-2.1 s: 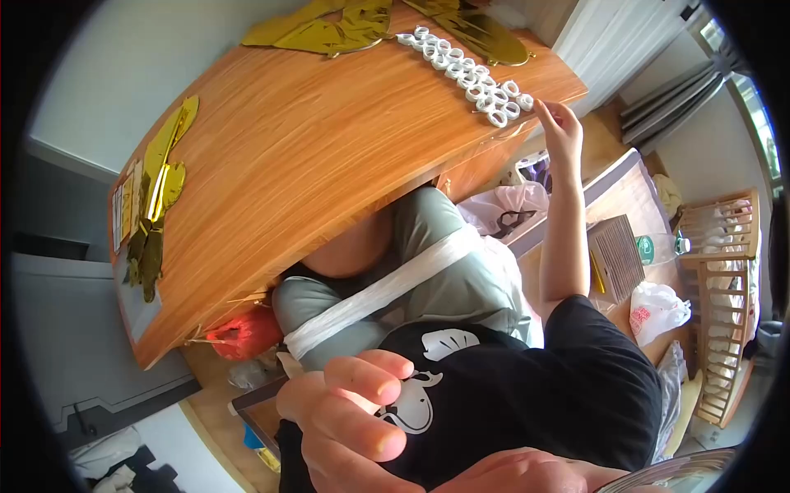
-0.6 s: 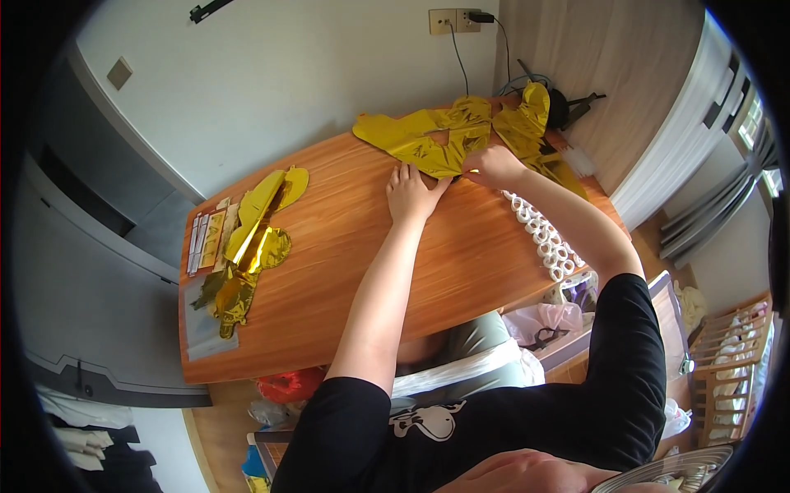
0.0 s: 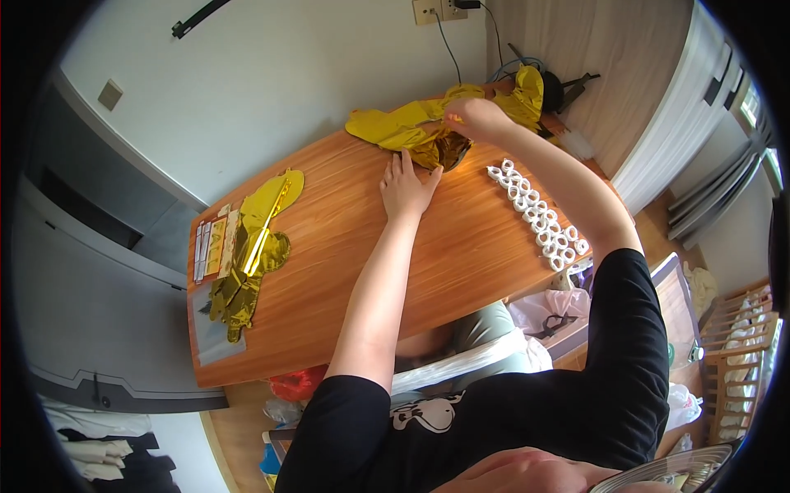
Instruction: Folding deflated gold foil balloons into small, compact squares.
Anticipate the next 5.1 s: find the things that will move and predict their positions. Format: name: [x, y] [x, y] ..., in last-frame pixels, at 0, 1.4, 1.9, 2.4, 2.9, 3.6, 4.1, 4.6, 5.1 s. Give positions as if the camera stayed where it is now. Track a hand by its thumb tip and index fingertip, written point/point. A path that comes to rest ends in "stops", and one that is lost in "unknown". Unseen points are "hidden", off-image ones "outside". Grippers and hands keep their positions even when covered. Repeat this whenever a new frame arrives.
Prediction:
gold foil letter A balloon: [417, 129] [460, 21] [467, 243] hidden outside [320, 358] [280, 362] stops
gold foil letter F balloon: [257, 246] [257, 246] [257, 246] [257, 246] [257, 246] [256, 246] [260, 227] [254, 225] [364, 237]
left hand: [439, 169]/[404, 151] [445, 177]/[415, 157] [468, 180]/[408, 132] [427, 382]/[405, 365] [341, 361]/[339, 370] [293, 258]/[278, 251] [259, 255]/[250, 259] [233, 235]/[233, 245] [369, 284]/[354, 289]
right hand: [448, 122]/[448, 119] outside [566, 156]/[571, 142] outside [389, 254]/[403, 242] [418, 280]/[415, 254] [415, 281]/[412, 251] [410, 283]/[410, 254] [417, 276]/[409, 249]

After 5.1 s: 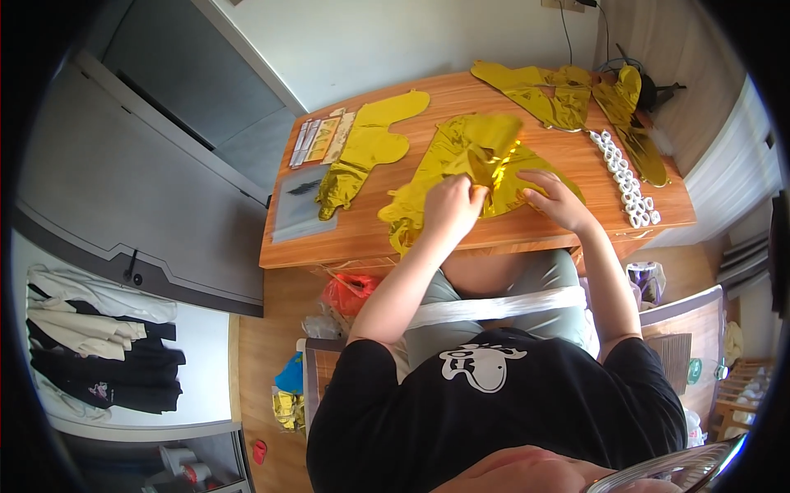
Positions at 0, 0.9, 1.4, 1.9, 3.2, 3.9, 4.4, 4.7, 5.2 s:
gold foil letter F balloon: [481, 154] [509, 202] [495, 195] [493, 200] [474, 180] [475, 157] stops
left hand: [482, 190]/[466, 192] [450, 211]/[432, 192] [477, 217]/[459, 185] [494, 234]/[486, 206] [444, 201]/[411, 170] [428, 205]/[400, 181] [423, 194]/[399, 175] [448, 193]/[433, 170] [599, 192]/[601, 173]
right hand: [526, 193]/[521, 172] [534, 189]/[529, 176] [518, 198]/[522, 164] [495, 189]/[485, 179] [473, 193]/[481, 160] unknown

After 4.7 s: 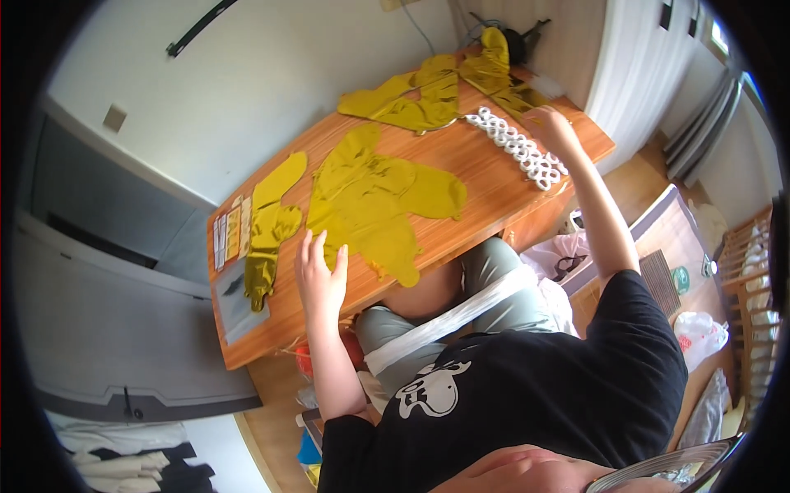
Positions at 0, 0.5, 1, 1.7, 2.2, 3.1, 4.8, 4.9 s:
gold foil letter L balloon: [500, 84] [508, 86] [511, 82] [510, 79] [508, 75] [522, 86] [575, 36] [528, 46]
left hand: [346, 246]/[326, 229] [491, 175]/[487, 155] [524, 127]/[522, 117] [525, 125]/[523, 121] [521, 119]/[520, 117] [527, 133]/[517, 117] [514, 141]/[506, 88] [517, 151]/[497, 79]
right hand: [526, 125]/[526, 118] [543, 137]/[542, 128] [539, 125]/[540, 123] [542, 116]/[541, 116] [540, 121]/[538, 117] [536, 77]/[538, 79] unknown

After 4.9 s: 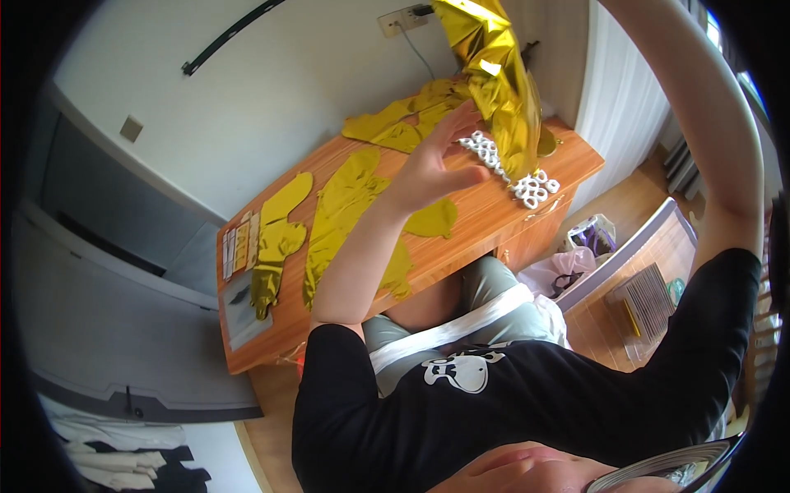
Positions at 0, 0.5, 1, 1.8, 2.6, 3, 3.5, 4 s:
gold foil letter L balloon: [496, 74] [335, 105] [347, 169] [328, 154] [367, 148] [361, 193] [365, 195] [370, 214]
left hand: [488, 172]/[475, 106] [331, 137]/[327, 140] [308, 124]/[309, 113] [323, 105]/[316, 95] [311, 123]/[314, 107] [315, 172]/[325, 162] [330, 190]/[316, 181] [363, 231]/[344, 206]
right hand: outside [308, 6]/outside [410, 221]/[400, 213] [388, 165]/[395, 142] [417, 137]/[404, 144] [400, 209]/[389, 196] [384, 217]/[390, 202] [399, 198]/[397, 187]

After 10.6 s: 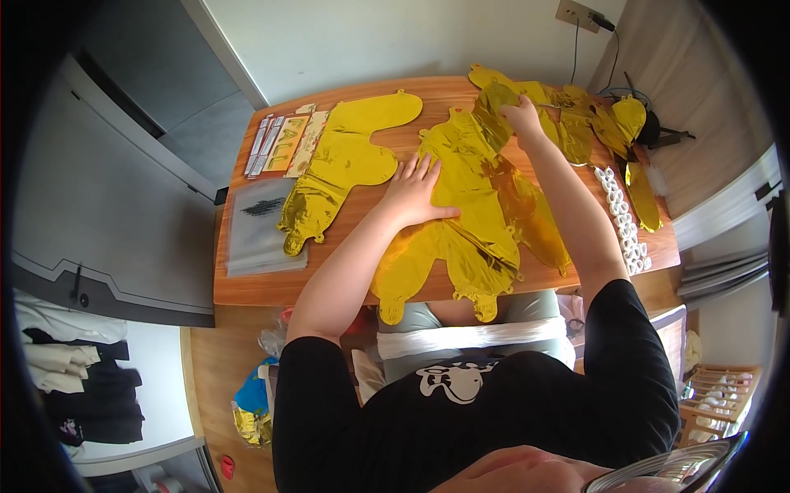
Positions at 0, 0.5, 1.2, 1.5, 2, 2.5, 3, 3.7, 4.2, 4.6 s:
gold foil letter A balloon: [417, 246] [417, 246] [417, 246] [417, 246] [417, 246] [454, 229] [444, 237] [441, 232] [442, 234] [442, 239]
right hand: [494, 110]/[506, 99] [453, 116]/[455, 109] [464, 130]/[463, 116] [456, 137]/[462, 114] [461, 128]/[469, 104] [550, 225]/[565, 211] [489, 218]/[483, 204] [488, 184]/[487, 164] [474, 186]/[476, 153] [467, 197]/[476, 158]

